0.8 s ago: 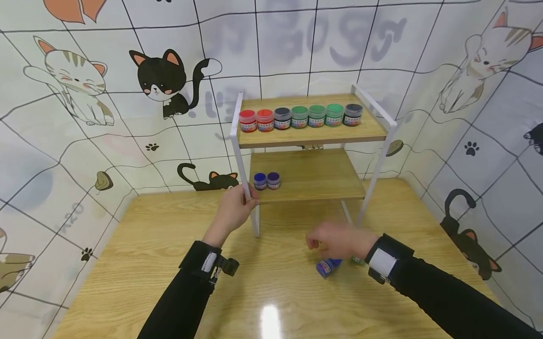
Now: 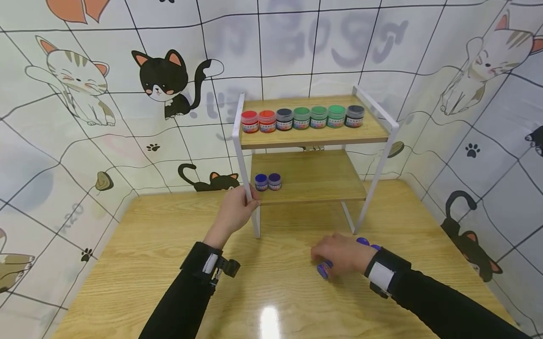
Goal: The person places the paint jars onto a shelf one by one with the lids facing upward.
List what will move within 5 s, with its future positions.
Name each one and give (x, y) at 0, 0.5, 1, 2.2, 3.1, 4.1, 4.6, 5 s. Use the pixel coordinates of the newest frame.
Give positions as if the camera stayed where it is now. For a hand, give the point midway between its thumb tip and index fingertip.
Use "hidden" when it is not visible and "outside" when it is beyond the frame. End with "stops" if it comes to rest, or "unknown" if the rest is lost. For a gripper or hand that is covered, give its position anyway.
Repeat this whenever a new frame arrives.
small blue paint jar: (324, 270) (322, 271) (316, 270) (310, 262) (309, 250) (308, 225) (305, 208) (299, 195)
right hand: (325, 271) (324, 274) (316, 274) (310, 262) (308, 251) (306, 225) (303, 208) (298, 194)

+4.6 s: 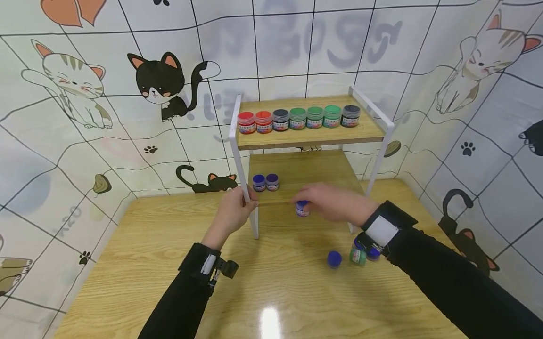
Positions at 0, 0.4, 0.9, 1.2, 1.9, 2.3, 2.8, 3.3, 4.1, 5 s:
small blue paint jar: (302, 208) (296, 195) (292, 181) (289, 181) stops
right hand: (301, 208) (295, 194) (292, 181) (289, 179) (284, 179) (285, 178) (294, 172) (305, 191) (327, 237) (334, 267)

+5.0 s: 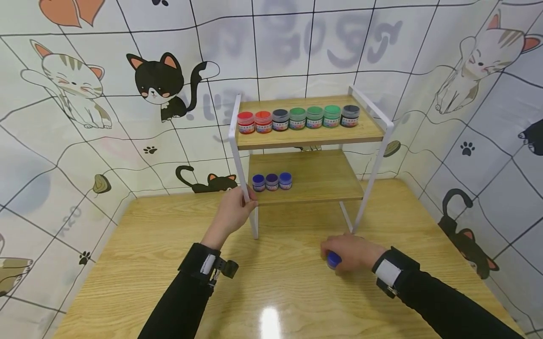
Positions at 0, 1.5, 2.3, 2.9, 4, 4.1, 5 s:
small blue paint jar: (334, 259) (324, 255) (325, 253) (326, 252) (327, 247) (326, 246) (321, 232)
right hand: (334, 267) (326, 259) (322, 255) (325, 252) (328, 247) (328, 246) (322, 234)

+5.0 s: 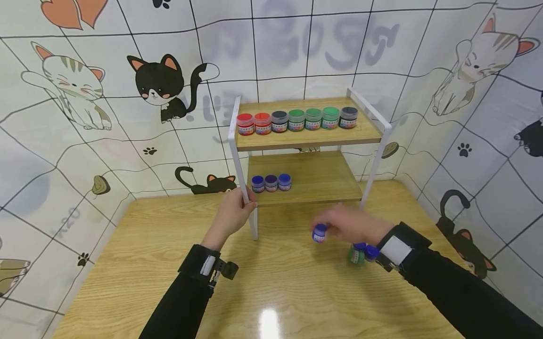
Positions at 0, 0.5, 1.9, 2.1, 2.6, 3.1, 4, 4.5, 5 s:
small blue paint jar: (320, 233) (316, 216) (298, 181) stops
right hand: (321, 234) (316, 217) (299, 179) (297, 180) (296, 180) (298, 178) (322, 200) (327, 222) (346, 245)

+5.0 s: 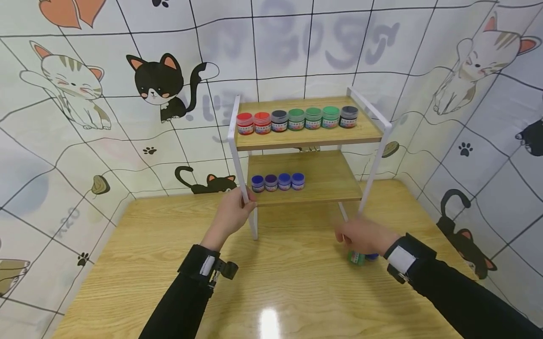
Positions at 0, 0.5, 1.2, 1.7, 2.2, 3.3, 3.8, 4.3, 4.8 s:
small green paint jar: (356, 257) (352, 255) (344, 257) (337, 254) (336, 253) (333, 242) (331, 227) (330, 216) (325, 199)
right hand: (346, 245) (357, 256) (348, 259) (340, 255) (335, 254) (333, 244) (329, 231) (328, 215) (326, 199)

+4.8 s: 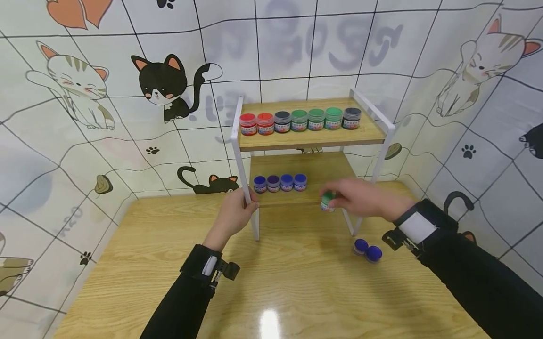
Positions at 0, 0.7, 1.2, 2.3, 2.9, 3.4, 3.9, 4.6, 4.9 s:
small green paint jar: (327, 201) (320, 182) (315, 181) stops
right hand: (328, 200) (319, 181) (315, 180) (318, 182) (334, 233) (357, 243) (359, 251) (355, 249) (353, 251)

